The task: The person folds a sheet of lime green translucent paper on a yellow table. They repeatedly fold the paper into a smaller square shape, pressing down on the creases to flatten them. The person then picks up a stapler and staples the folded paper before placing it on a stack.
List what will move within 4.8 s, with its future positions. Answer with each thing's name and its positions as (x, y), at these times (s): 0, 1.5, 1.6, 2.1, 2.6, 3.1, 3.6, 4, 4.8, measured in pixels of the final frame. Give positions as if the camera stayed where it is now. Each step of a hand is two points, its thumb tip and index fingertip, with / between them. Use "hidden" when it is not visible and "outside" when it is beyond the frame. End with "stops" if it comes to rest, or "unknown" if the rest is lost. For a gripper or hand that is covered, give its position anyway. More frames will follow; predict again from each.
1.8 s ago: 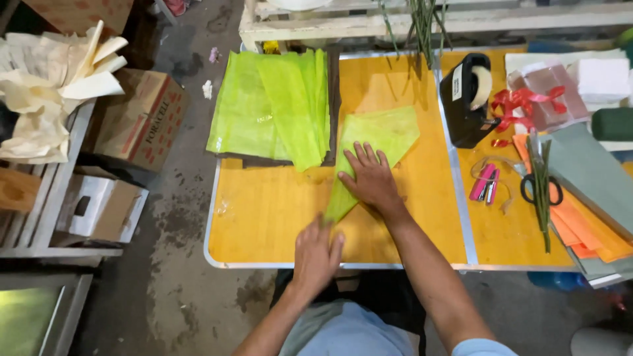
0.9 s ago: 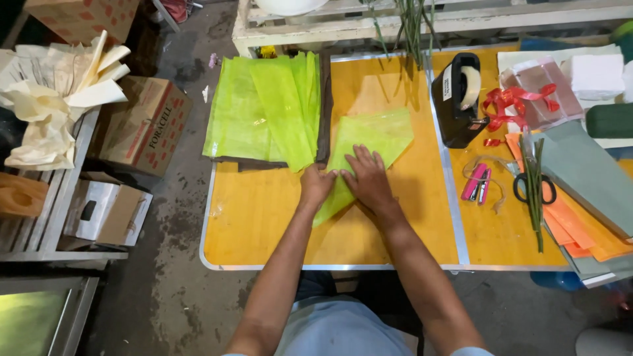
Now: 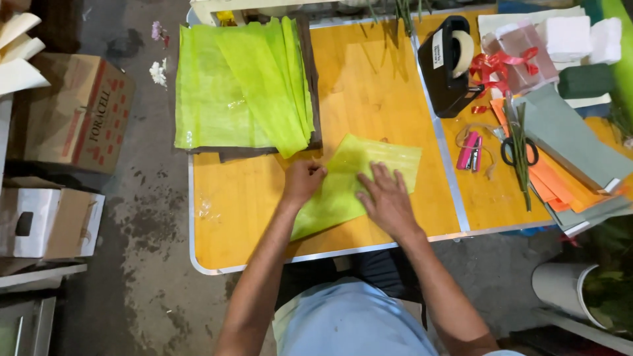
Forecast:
lime green translucent paper sheet: (356, 183) (355, 187) (354, 184) (349, 180) (346, 171) (377, 192) (381, 199) (381, 193) (378, 190)
left hand: (327, 171)/(325, 169) (330, 198)/(322, 174) (326, 203)/(324, 192) (323, 208)/(309, 184) (328, 206)/(316, 180) (368, 209)/(363, 187) (379, 213)/(362, 179) (376, 194)/(371, 192) (368, 194)/(366, 190)
right hand: (355, 193)/(358, 174) (346, 169)/(348, 168) (356, 182)/(357, 178) (347, 161)/(352, 161) (340, 183)/(338, 177) (398, 256)/(394, 251) (419, 250)/(412, 246) (419, 242)/(410, 238) (392, 170)/(402, 158)

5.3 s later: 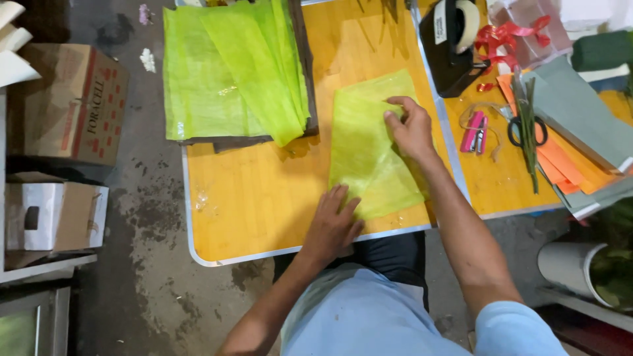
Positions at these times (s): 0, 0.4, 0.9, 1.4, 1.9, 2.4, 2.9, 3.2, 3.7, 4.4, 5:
lime green translucent paper sheet: (374, 150) (384, 152) (385, 156) (388, 154) (393, 158) (391, 152) (394, 151) (389, 149) (388, 151) (395, 145) (395, 147)
left hand: (364, 221)/(360, 198) (352, 222)/(342, 204) (346, 288)/(360, 249) (351, 223)/(354, 201) (335, 218)/(336, 206) (316, 212)/(320, 206) (363, 192)/(372, 178) (372, 185)/(374, 160) (372, 191)/(375, 165) (374, 188)/(372, 166) (374, 190)/(371, 169)
right hand: (387, 115)/(387, 101) (408, 130)/(410, 116) (409, 137)/(407, 131) (412, 132)/(409, 128) (427, 138)/(426, 134) (424, 136)/(424, 131) (417, 135)/(417, 131) (417, 140)/(415, 127) (380, 93)/(381, 80) (349, 143)/(347, 122) (341, 144)/(341, 121)

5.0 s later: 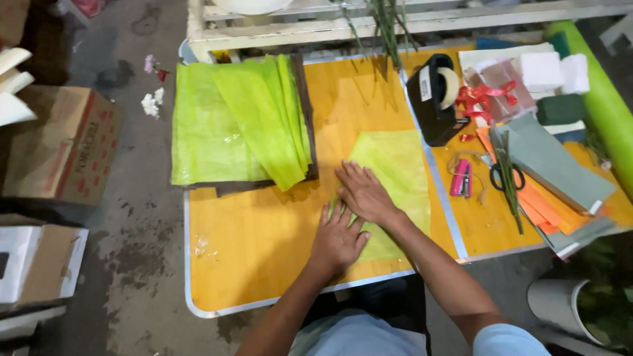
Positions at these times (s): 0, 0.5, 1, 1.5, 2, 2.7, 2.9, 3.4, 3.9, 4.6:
lime green translucent paper sheet: (388, 194) (380, 195) (375, 199) (356, 194) (358, 193) (353, 191) (352, 192) (354, 191) (358, 191) (347, 188)
left hand: (370, 235)/(366, 214) (367, 235)/(366, 211) (348, 234)/(362, 221) (367, 243)/(365, 213) (365, 240)/(361, 215) (346, 239)/(347, 231) (345, 245)/(344, 240) (351, 249)/(351, 226) (350, 247)/(346, 240) (331, 258)/(331, 241)
right hand: (338, 191)/(337, 169) (393, 198)/(391, 180) (422, 239)/(415, 233) (385, 214)/(375, 211) (394, 209)/(384, 182) (351, 182)/(340, 160) (342, 179)/(330, 164) (360, 171)/(342, 166) (365, 187)/(364, 180) (328, 178)/(335, 173)

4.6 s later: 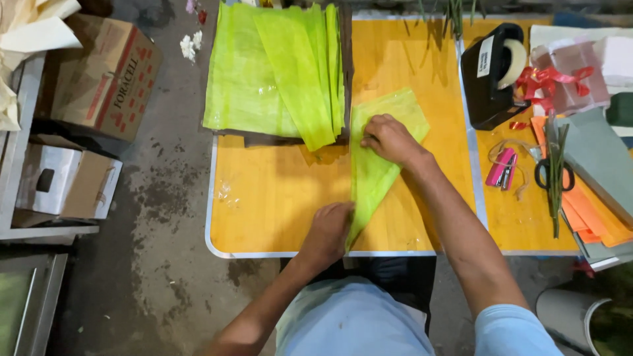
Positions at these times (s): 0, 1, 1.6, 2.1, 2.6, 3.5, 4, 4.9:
lime green translucent paper sheet: (378, 158) (379, 155) (379, 152) (383, 146) (380, 148) (380, 152) (380, 149) (380, 146)
left hand: (350, 225)/(353, 208) (364, 240)/(359, 228) (398, 218)/(387, 181) stops
right hand: (359, 145)/(368, 141) (356, 140)/(367, 137) (355, 140)/(366, 134) (362, 176)/(360, 151) (403, 127)/(403, 107) (359, 119)/(359, 97) (388, 107)/(387, 89) (412, 113)/(416, 91)

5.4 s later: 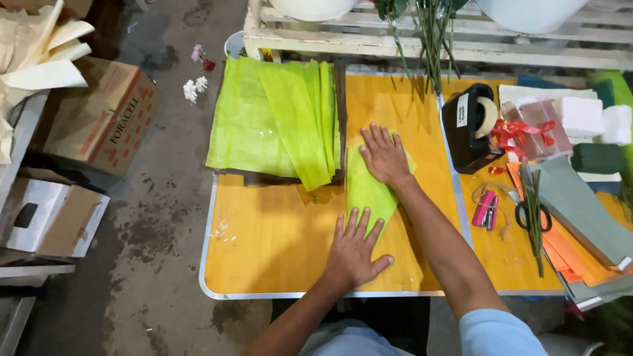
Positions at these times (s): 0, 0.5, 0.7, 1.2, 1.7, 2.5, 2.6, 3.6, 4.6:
small strip of clear tape: hidden hidden hidden hidden hidden hidden hidden (382, 129) (401, 109)
left hand: (394, 258)/(381, 222) (393, 260)/(381, 222) (393, 258)/(380, 221) (391, 247)/(382, 220) (383, 244)/(383, 217) stops
right hand: (360, 148)/(361, 131) (426, 138)/(426, 120) (420, 126)/(417, 116) (376, 150)/(378, 145) (382, 129)/(384, 130) (375, 144)/(375, 139) (374, 140)/(375, 138) (379, 124)/(381, 131) (409, 92)/(408, 100)

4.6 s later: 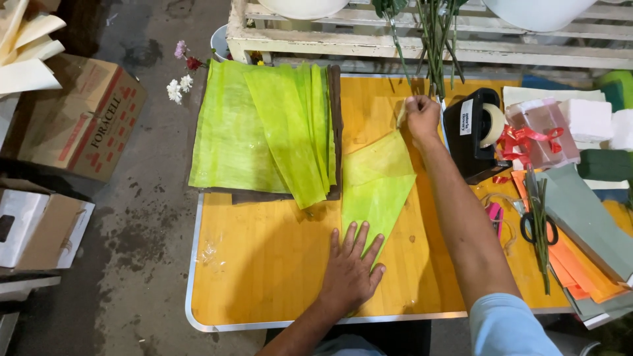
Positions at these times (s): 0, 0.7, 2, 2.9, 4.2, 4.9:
small strip of clear tape: (401, 115) (488, 274) hidden hidden hidden hidden
left hand: (385, 267)/(382, 236) (384, 270)/(385, 239) (387, 272)/(387, 241) (389, 270)/(385, 243) (348, 211)/(334, 210) (358, 204)/(346, 205)
right hand: (410, 97)/(409, 105) (522, 264)/(515, 261) (513, 313)/(525, 305) (353, 217)/(344, 199) (351, 207)/(348, 184) (370, 210)/(371, 191)

